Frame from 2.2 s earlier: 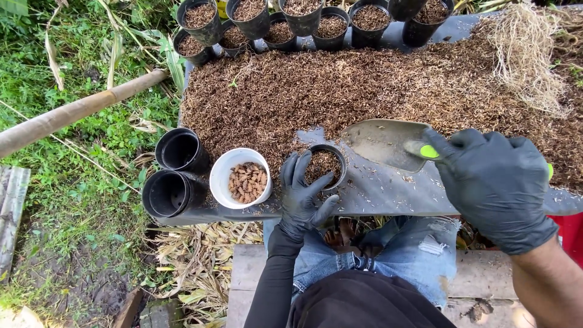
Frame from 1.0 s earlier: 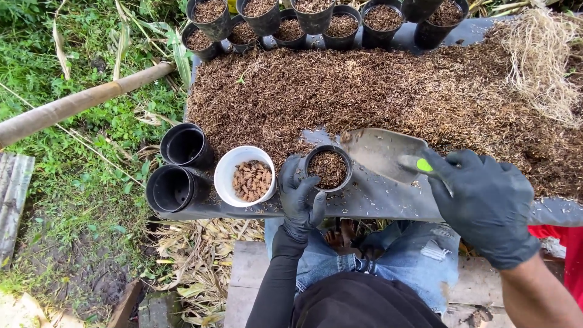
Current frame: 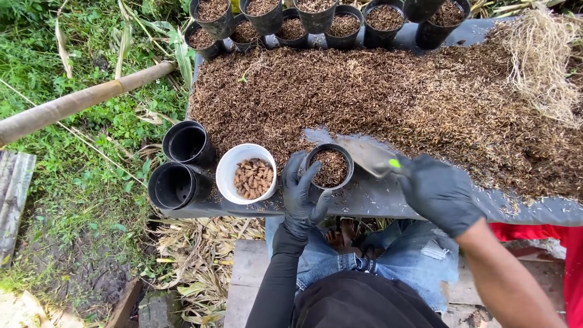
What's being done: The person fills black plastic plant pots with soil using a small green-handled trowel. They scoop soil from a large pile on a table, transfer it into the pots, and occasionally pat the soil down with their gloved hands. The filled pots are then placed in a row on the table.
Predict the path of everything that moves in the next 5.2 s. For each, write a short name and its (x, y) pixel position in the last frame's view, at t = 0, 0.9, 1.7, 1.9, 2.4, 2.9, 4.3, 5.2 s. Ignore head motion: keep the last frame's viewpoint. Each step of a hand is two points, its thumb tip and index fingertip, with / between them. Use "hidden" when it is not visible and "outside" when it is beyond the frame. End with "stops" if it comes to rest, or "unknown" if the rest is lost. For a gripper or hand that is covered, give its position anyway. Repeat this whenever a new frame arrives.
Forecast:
green-handled trowel: (394, 164) (412, 169) (389, 159) (391, 162) (385, 157) (370, 161) (425, 177) (382, 152)
left hand: (329, 190)/(319, 162) (333, 189)/(317, 153) (333, 190)/(319, 158) (334, 189)/(314, 155) (331, 188)/(311, 159) (328, 189)/(307, 158) stops
right hand: (396, 176)/(407, 174) (447, 167)/(453, 159) (404, 152)/(416, 170) (410, 160)/(417, 175) (398, 153)/(404, 167) (380, 153)/(389, 172) (475, 197)/(471, 180) (404, 172)/(416, 165)

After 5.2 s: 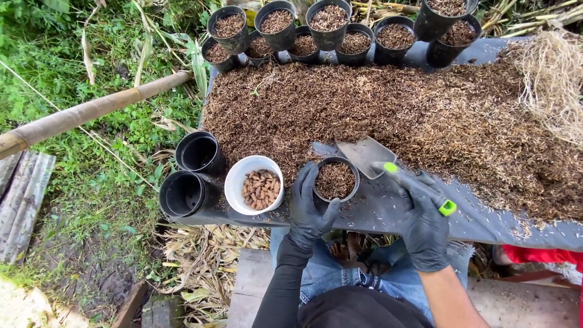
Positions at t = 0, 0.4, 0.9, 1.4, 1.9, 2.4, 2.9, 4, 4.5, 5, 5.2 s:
green-handled trowel: (390, 168) (422, 182) (426, 184) (420, 192) (406, 190) (400, 189) (420, 198) (381, 192) (422, 199) (451, 197) (448, 196)
left hand: (339, 198)/(316, 166) (336, 198)/(316, 167) (336, 198)/(316, 167) (336, 199)/(319, 173) (336, 201)/(312, 167) (335, 201)/(319, 171) (338, 202)/(321, 170) (333, 200)/(313, 172) (336, 197)/(319, 173) (345, 205)/(343, 191) (351, 207)/(351, 190)
right hand: (412, 189)/(424, 181) (453, 202)/(450, 192) (451, 192)/(448, 190) (455, 204)/(465, 187) (436, 199)/(450, 184) (430, 196)/(444, 183) (453, 206)/(472, 194) (398, 201)/(409, 195) (448, 208)/(471, 203) (481, 205)/(497, 200) (480, 204)/(483, 198)

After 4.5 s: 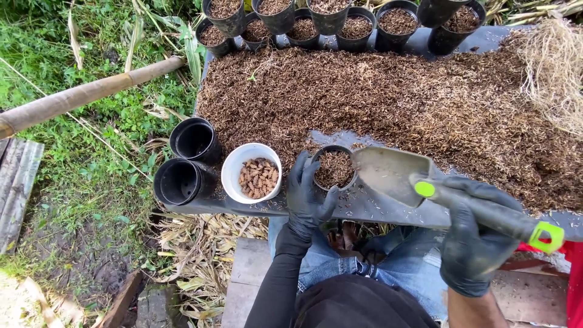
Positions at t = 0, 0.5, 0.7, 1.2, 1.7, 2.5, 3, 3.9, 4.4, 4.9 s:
green-handled trowel: (424, 189) (452, 187) (448, 186) (436, 183) (434, 182) (437, 189) stops
left hand: (335, 187)/(318, 162) (343, 195)/(342, 181) (350, 196)/(351, 180) (356, 193)/(354, 174) (348, 192)/(345, 169) (362, 187)/(336, 149) (368, 185)/(355, 152) (360, 186)/(327, 153) (360, 194)/(327, 170) (369, 200)/(346, 186)
right hand: (450, 198)/(474, 192) (482, 195)/(498, 190) (480, 194)/(484, 188) (464, 188)/(469, 179) (466, 190)/(459, 182) (457, 209)/(438, 198) (453, 219)/(432, 201) (414, 197)/(445, 172) stops

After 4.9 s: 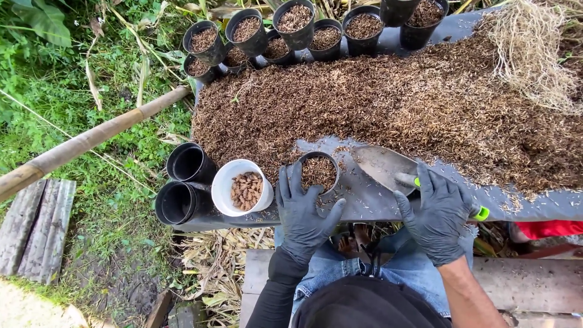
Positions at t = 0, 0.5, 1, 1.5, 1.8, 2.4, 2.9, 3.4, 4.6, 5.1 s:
left hand: (344, 200)/(321, 190) (351, 195)/(326, 173) (351, 199)/(333, 175) (340, 189)/(309, 159) (338, 189)/(307, 156) (336, 188)/(302, 157) (337, 194)/(297, 163) (334, 196)/(303, 173) (294, 184)/(286, 159) (287, 178)/(293, 158)
right hand: (395, 194)/(420, 165) (396, 194)/(419, 165) (396, 194)/(419, 165) (395, 194)/(419, 165) (394, 195)/(419, 164) (413, 195)/(421, 163) (414, 196)/(422, 163) (414, 194)/(422, 163) (306, 198)/(330, 139) (306, 200)/(331, 144)

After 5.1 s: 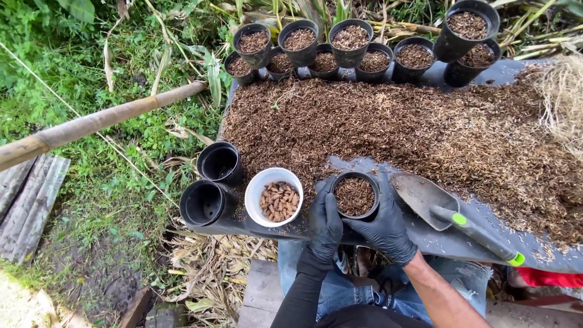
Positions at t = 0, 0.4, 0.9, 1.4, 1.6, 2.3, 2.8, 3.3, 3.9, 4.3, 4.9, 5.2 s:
black plastic pot with soil: (354, 197) (355, 195) (354, 191) (354, 191) (355, 190) (376, 92) (332, 4) (325, 4) (328, 6) stops
left hand: (328, 194)/(336, 175) (329, 194)/(336, 174) (329, 194)/(333, 173) (330, 196)/(331, 174) (328, 196)/(330, 174) (325, 194)/(326, 173) stops
right hand: (341, 220)/(376, 166) (344, 217)/(378, 164) (343, 213)/(372, 164) (339, 212)/(379, 156) (339, 211)/(380, 156) (350, 112)/(413, 42) (314, 15)/outside (309, 15)/outside (314, 20)/outside (308, 22)/outside (311, 22)/outside (314, 22)/outside

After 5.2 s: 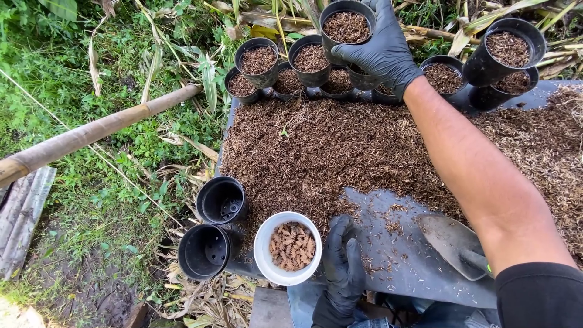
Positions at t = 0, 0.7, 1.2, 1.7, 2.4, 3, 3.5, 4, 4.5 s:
left hand: (351, 243)/(343, 221) (351, 243)/(343, 220) (351, 244)/(343, 219) (352, 243)/(344, 220) (319, 86)/(320, 80) (329, 71)/(322, 62) (326, 71)/(319, 68) (328, 73)/(316, 68) (337, 63)/(323, 56)
right hand: (332, 47)/outside (329, 48)/outside (330, 49)/(358, 1) (332, 48)/outside (339, 50)/outside (335, 56)/outside (341, 57)/outside stops

